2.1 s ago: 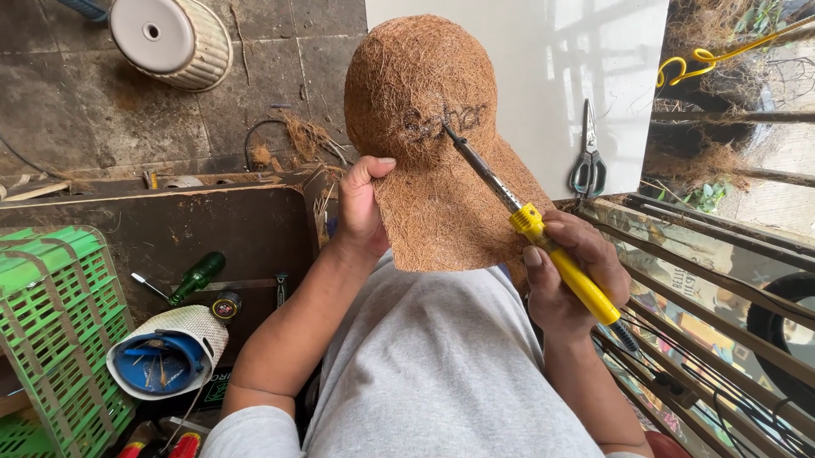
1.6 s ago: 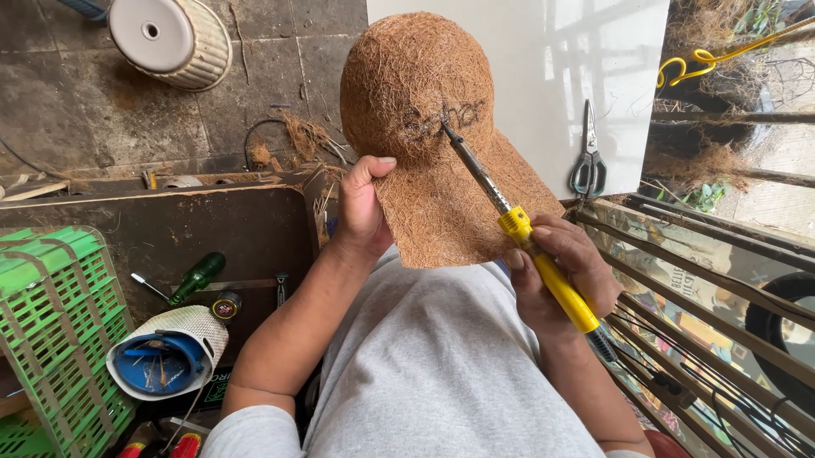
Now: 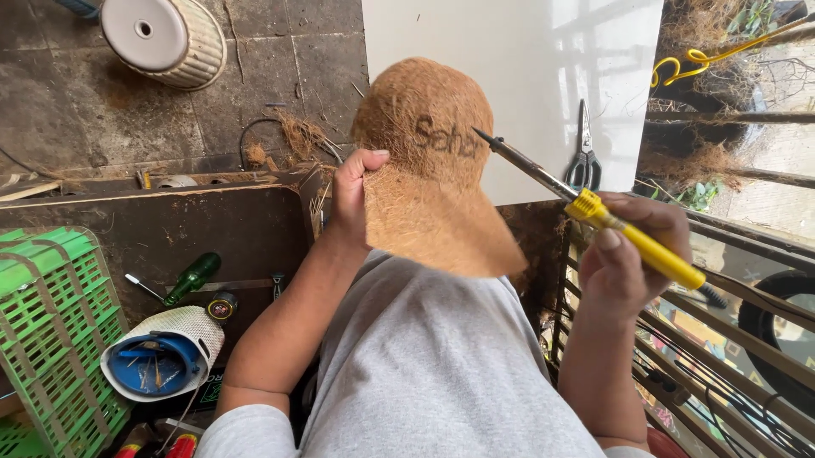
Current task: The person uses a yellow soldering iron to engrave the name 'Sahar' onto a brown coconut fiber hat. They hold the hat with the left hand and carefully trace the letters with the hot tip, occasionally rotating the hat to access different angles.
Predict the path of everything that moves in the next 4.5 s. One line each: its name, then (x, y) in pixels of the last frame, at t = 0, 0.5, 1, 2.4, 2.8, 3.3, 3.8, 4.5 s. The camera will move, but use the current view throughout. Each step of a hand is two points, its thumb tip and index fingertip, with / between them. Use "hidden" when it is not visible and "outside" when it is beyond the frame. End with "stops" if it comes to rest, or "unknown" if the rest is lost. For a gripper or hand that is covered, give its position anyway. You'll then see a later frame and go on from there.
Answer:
brown coconut fiber hat: (429, 172) (432, 200) (435, 204) (430, 210) (430, 209) (427, 207) (430, 154) (440, 189)
yellow soldering iron: (588, 207) (587, 216) (588, 214) (584, 217) (586, 219) (585, 221) (642, 208) (542, 189)
left hand: (382, 154)/(395, 164) (395, 162)/(428, 165) (398, 162)/(433, 165) (395, 166)/(417, 173) (396, 167)/(405, 174) (394, 165)/(410, 175) (389, 163)/(414, 158) (410, 186)/(424, 179)
right hand: (607, 231)/(627, 213) (606, 232)/(618, 212) (610, 233)/(620, 214) (601, 233)/(615, 213) (604, 238)/(620, 214) (601, 237)/(617, 217) (670, 227)/(684, 211) (557, 197)/(565, 186)

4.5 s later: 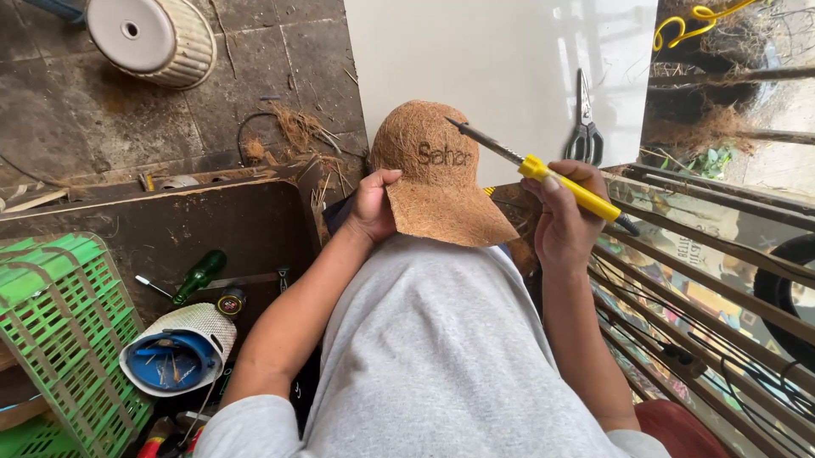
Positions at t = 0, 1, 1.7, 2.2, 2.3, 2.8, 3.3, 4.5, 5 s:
brown coconut fiber hat: (434, 176) (428, 177) (423, 180) (425, 175) (425, 175) (435, 170) (480, 163) (513, 218) (509, 227)
yellow soldering iron: (535, 169) (551, 179) (548, 186) (509, 198) (507, 198) (553, 186) (650, 223) (683, 238) (681, 238)
left hand: (402, 175)/(417, 166) (388, 178)/(397, 170) (384, 179)/(391, 173) (389, 176)/(398, 169) (388, 176)/(397, 169) (401, 169)/(408, 161) (427, 166)/(428, 147) (477, 193)/(509, 181) (477, 194)/(505, 172)
right hand: (550, 177)/(559, 164) (565, 186)/(571, 174) (560, 194)/(568, 184) (515, 208)/(526, 195) (513, 211)/(525, 194) (566, 198)/(573, 183) (664, 240)/(679, 224) (698, 254)/(713, 237) (696, 252)/(711, 235)

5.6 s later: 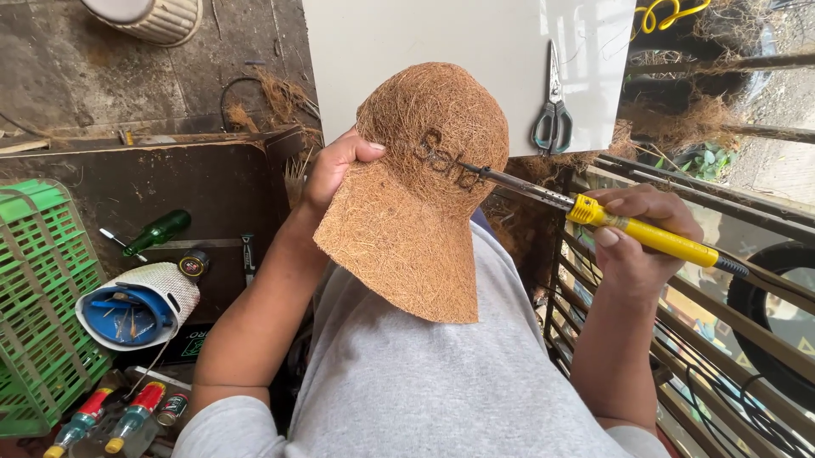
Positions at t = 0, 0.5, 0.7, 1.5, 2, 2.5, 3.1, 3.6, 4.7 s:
brown coconut fiber hat: (416, 191) (413, 191) (413, 192) (412, 193) (414, 192) (414, 192) (415, 191) (417, 172) (422, 165)

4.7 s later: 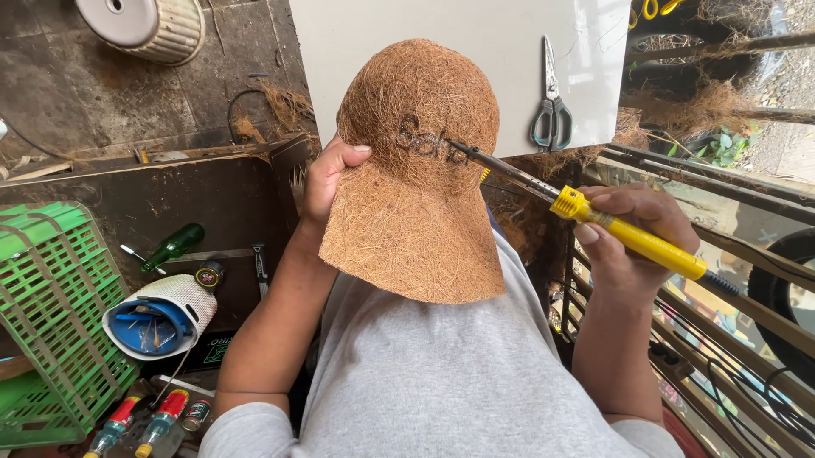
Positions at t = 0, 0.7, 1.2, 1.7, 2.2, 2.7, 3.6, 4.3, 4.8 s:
brown coconut fiber hat: (415, 174) (417, 155) (416, 145) (417, 141) (413, 140) (413, 142) (415, 138) (418, 132) (418, 140)
yellow soldering iron: (573, 205) (544, 212) (537, 204) (535, 202) (529, 206) (529, 209) (532, 208) (558, 209) (588, 190)
left hand: (359, 150)/(345, 163) (364, 148)/(356, 159) (351, 136)/(345, 149) (365, 150)/(372, 146) (352, 133)/(361, 131) (355, 137)/(367, 132) (369, 144)/(375, 142) (368, 140)/(370, 141) (357, 142)/(344, 154)
right hand: (581, 224)/(607, 208) (541, 235)/(571, 219) (539, 219)/(564, 212) (533, 225)/(560, 212) (526, 221)/(554, 213) (527, 230)/(556, 214) (532, 228)/(562, 211) (562, 224)/(586, 211) (598, 210)/(628, 195)

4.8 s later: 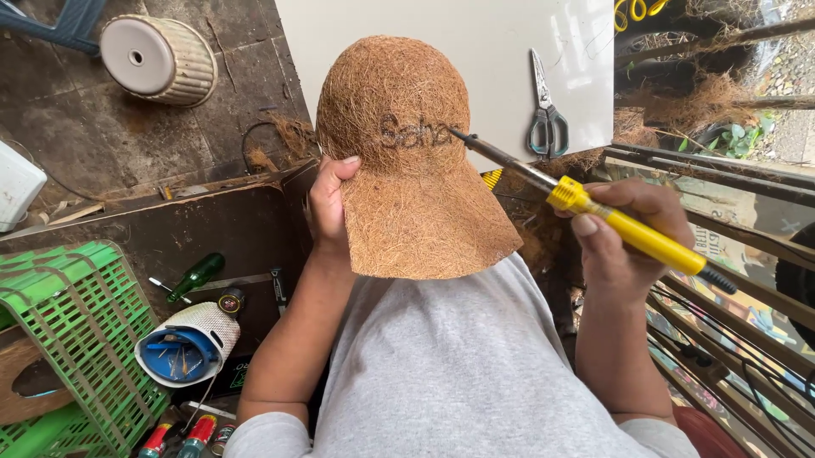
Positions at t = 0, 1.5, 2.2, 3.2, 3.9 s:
yellow soldering iron: (570, 196) (534, 148) (515, 153) (495, 155) (491, 157)
left hand: (352, 167)/(340, 179) (358, 165)/(365, 153) (361, 158)/(357, 139) stops
right hand: (582, 215)/(610, 198) (550, 158)/(553, 141) (525, 163)/(533, 145) (502, 169)/(510, 147) (496, 170)/(507, 150)

